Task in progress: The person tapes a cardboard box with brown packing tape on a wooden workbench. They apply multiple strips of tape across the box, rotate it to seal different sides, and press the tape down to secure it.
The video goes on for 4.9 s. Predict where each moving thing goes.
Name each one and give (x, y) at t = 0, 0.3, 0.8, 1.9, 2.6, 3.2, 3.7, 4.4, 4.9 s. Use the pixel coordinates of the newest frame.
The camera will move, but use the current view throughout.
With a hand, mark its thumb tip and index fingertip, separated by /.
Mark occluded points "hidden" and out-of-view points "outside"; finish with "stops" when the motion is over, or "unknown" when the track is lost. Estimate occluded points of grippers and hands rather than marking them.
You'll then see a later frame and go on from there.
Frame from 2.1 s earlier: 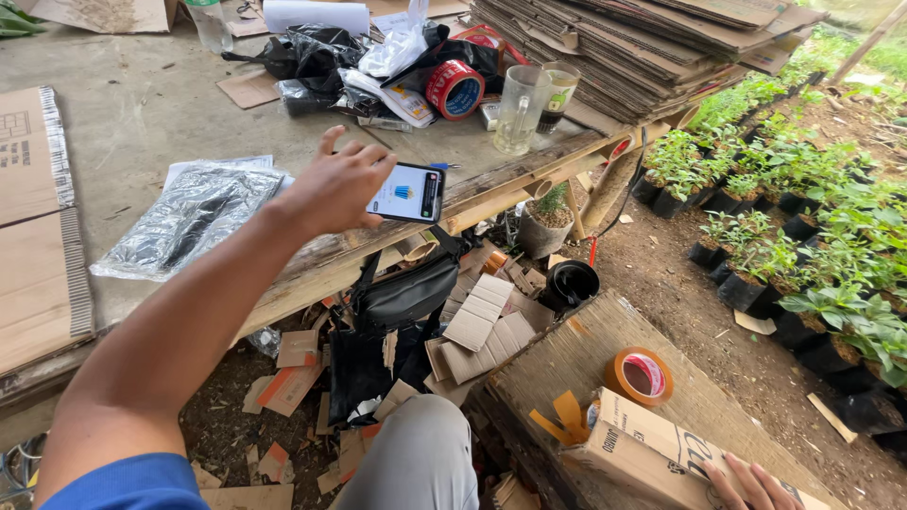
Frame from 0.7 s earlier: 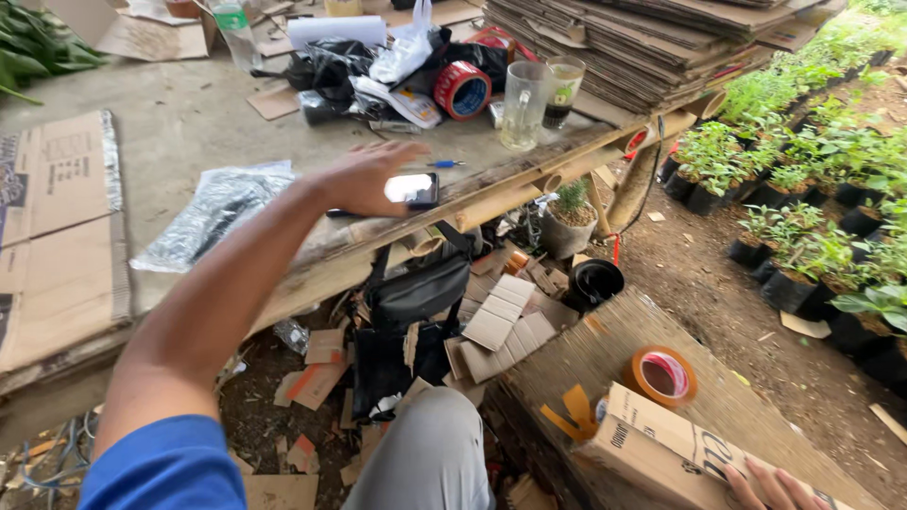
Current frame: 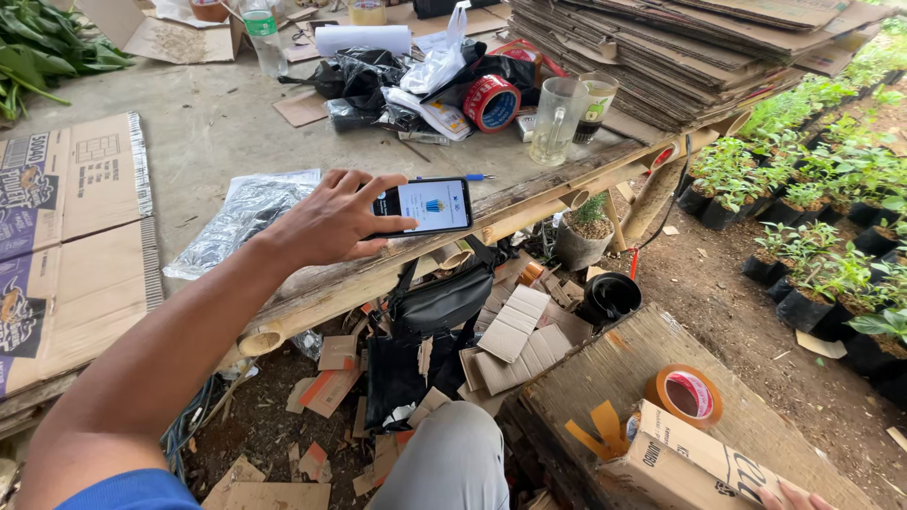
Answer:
brown packing tape roll: (686, 395) (686, 395) (686, 395) (672, 404) (773, 453) (757, 482) (791, 452) (822, 483) (809, 469)
left hand: (391, 250)/(417, 228) (385, 247)/(423, 178) (431, 261)/(459, 178) outside/(763, 504) outside/(753, 503) (756, 507)/(787, 441) (791, 496)/(805, 445) outside/(858, 482) outside/(837, 491)
right hand: outside/(757, 478) outside/(746, 482) outside/(749, 509) (689, 410)/(694, 433) (761, 477)/(808, 477) (764, 508)/(799, 466) (796, 506)/(791, 488) (774, 488)/(846, 501) (772, 491)/(834, 496)

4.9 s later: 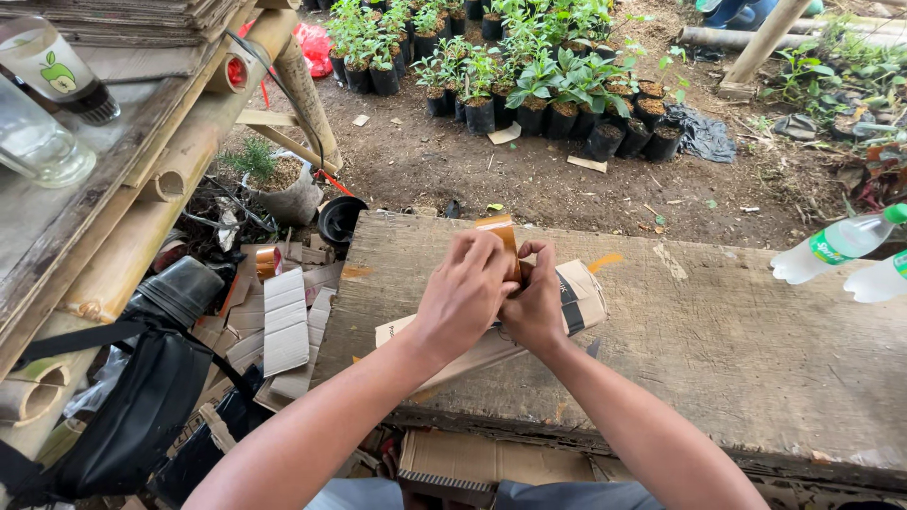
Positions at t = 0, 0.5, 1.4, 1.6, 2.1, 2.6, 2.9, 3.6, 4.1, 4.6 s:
brown packing tape roll: (497, 248) (498, 247) (495, 246) (495, 248) (496, 253) (499, 261) (508, 276) (498, 268) (511, 280) (506, 279)
left hand: (514, 288)/(502, 260) (513, 288)/(502, 256) (506, 288)/(505, 246) (506, 289)/(505, 253) (506, 288)/(498, 253) (492, 267)/(504, 258) (503, 265)/(500, 247) (496, 274)/(504, 260) (515, 263)/(509, 249) (497, 271)/(498, 245)
right hand: (491, 286)/(519, 254) (482, 292)/(517, 253) stops

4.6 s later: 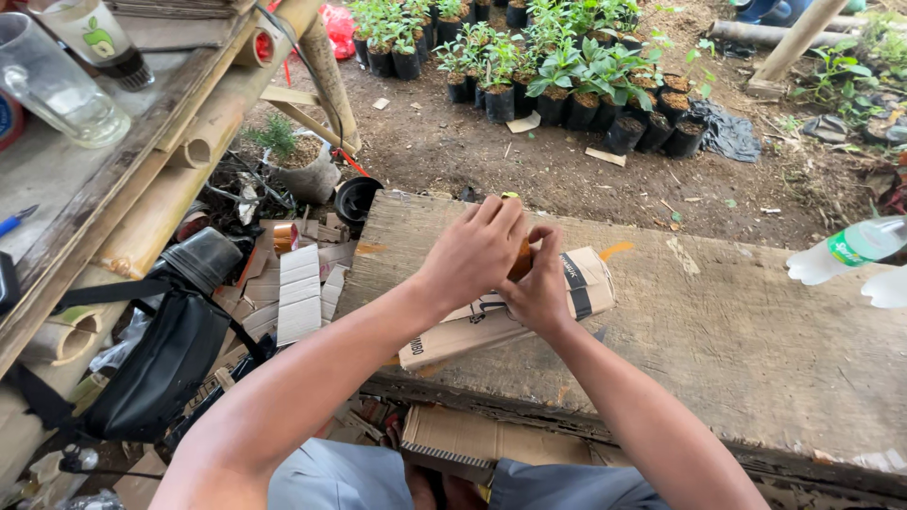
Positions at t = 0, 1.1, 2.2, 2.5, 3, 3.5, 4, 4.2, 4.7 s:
brown packing tape roll: (517, 255) (496, 251) (487, 258) (494, 264) (504, 266) (510, 266) (512, 267) (502, 274) (502, 268)
left hand: (509, 246)/(511, 220) (476, 200)/(474, 203) (480, 271)/(495, 272) (481, 266)/(494, 274) (477, 250)/(487, 259) (468, 257)/(498, 248) (486, 360)/(481, 274) (489, 361)/(494, 285) (480, 341)/(494, 263)
right hand: (488, 266)/(527, 236) (487, 282)/(499, 257) (511, 257)/(513, 271) (524, 261)/(521, 272) (531, 267)/(523, 270) (539, 268)/(537, 277) (539, 276)/(519, 266) (529, 278)/(505, 260) (525, 274)/(500, 256)

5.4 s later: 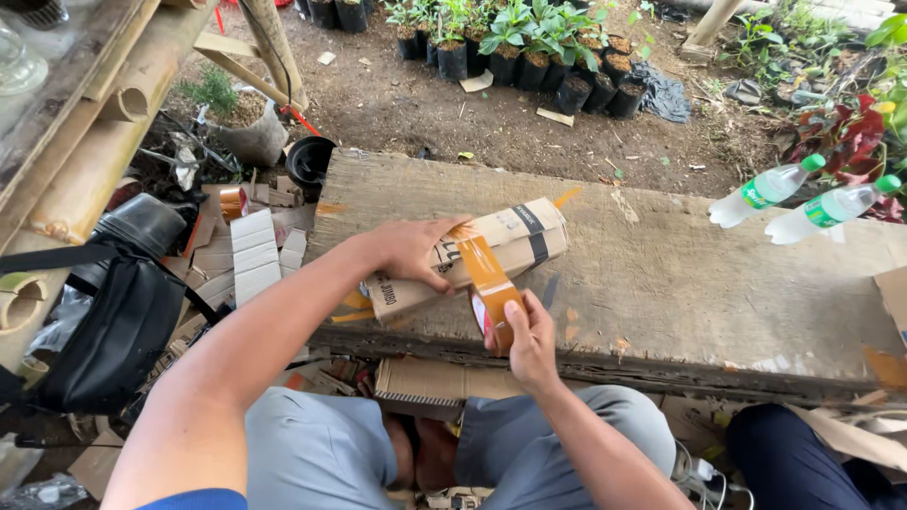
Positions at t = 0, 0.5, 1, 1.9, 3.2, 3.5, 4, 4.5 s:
printed cardboard box: (465, 259) (460, 254) (463, 258) (464, 210) (454, 219) (459, 208) (453, 227) (478, 297)
brown packing tape roll: (497, 315) (494, 307) (464, 320) (465, 277) (461, 292) (458, 283) (459, 302) (487, 381)
left hand: (446, 295)/(465, 218) (460, 295)/(460, 220) (446, 288)/(472, 236) (448, 229)/(465, 171) (449, 229)/(447, 177) (429, 257)/(452, 164) (423, 271)/(459, 181) (426, 240)/(428, 209)
right hand: (512, 291)/(494, 291) (499, 280)/(489, 300) (485, 291)/(466, 305) (478, 248)/(464, 264) (468, 261)/(456, 276) (473, 259)/(456, 276) (472, 273)/(456, 290) (500, 353)/(484, 367)

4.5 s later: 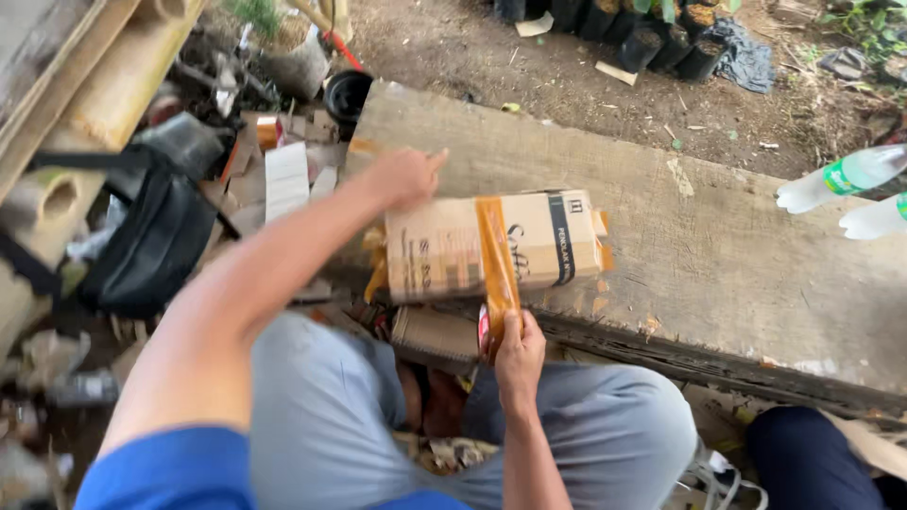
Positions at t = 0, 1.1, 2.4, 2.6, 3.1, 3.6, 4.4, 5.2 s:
printed cardboard box: (493, 245) (477, 196) (490, 214) (492, 206) (468, 169) (484, 159) (474, 186) (474, 186)
brown packing tape roll: (496, 330) (492, 212) (499, 261) (497, 249) (479, 177) (482, 275) (478, 319) (468, 318)
small grey cutter blade: (571, 240) (571, 240) (571, 240) (571, 240) (571, 240) (571, 240) (571, 240) (550, 268)
left hand: (443, 184)/(447, 151) (455, 194)/(464, 145) (468, 226)/(479, 160) (469, 214)/(494, 145) (449, 236)/(443, 133) (455, 221)/(458, 123) (468, 238)/(508, 226) (456, 335)/(484, 280)
right hand: (512, 303)/(494, 316) (504, 211)/(496, 209) (515, 238)/(496, 246) (516, 215)/(498, 227) (488, 140)/(475, 165) (497, 252)/(478, 269) (479, 307)/(471, 311) (566, 299)/(558, 247)

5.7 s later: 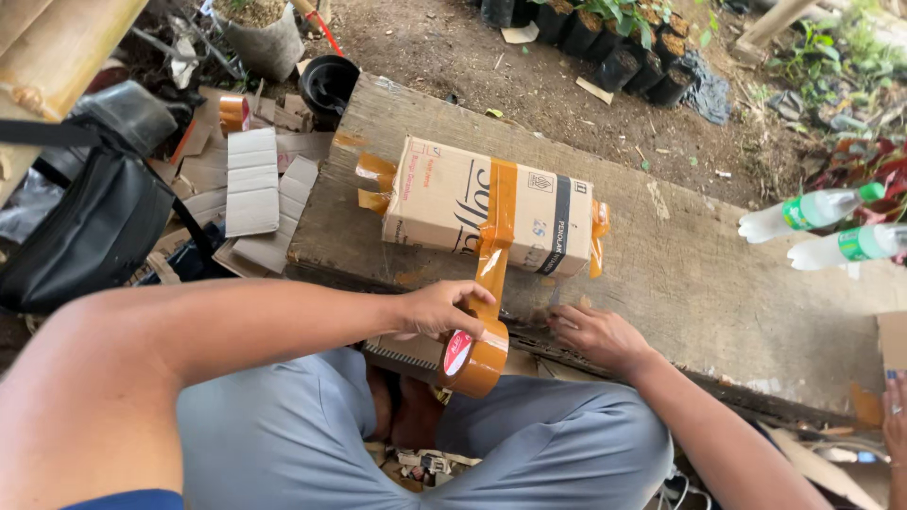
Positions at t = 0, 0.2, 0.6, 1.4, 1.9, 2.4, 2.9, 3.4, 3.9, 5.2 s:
printed cardboard box: (489, 208) (489, 208) (489, 208) (489, 208) (489, 208) (489, 208) (489, 208) (489, 208) (489, 208) (446, 224)
brown packing tape roll: (473, 357) (479, 360) (475, 359) (469, 364) (457, 409) (415, 295) (419, 287) (501, 290) (686, 309) (712, 334)
left hand: (480, 338)/(491, 307) (488, 336)/(494, 309) (487, 338)/(492, 312) (479, 352)/(483, 325) (470, 394)/(498, 369) (413, 305)/(448, 258) (424, 318)/(460, 254) (469, 348)/(532, 293) (452, 282)/(502, 221) (422, 286)/(452, 179)
right hand: (557, 343)/(548, 318) (559, 343)/(549, 315) (530, 284)/(532, 277) (481, 259)/(489, 196) (478, 265)/(482, 191) (498, 267)/(492, 194) (483, 256)/(487, 179) (508, 305)/(506, 250) (649, 336)/(642, 315) (505, 279)/(514, 168)

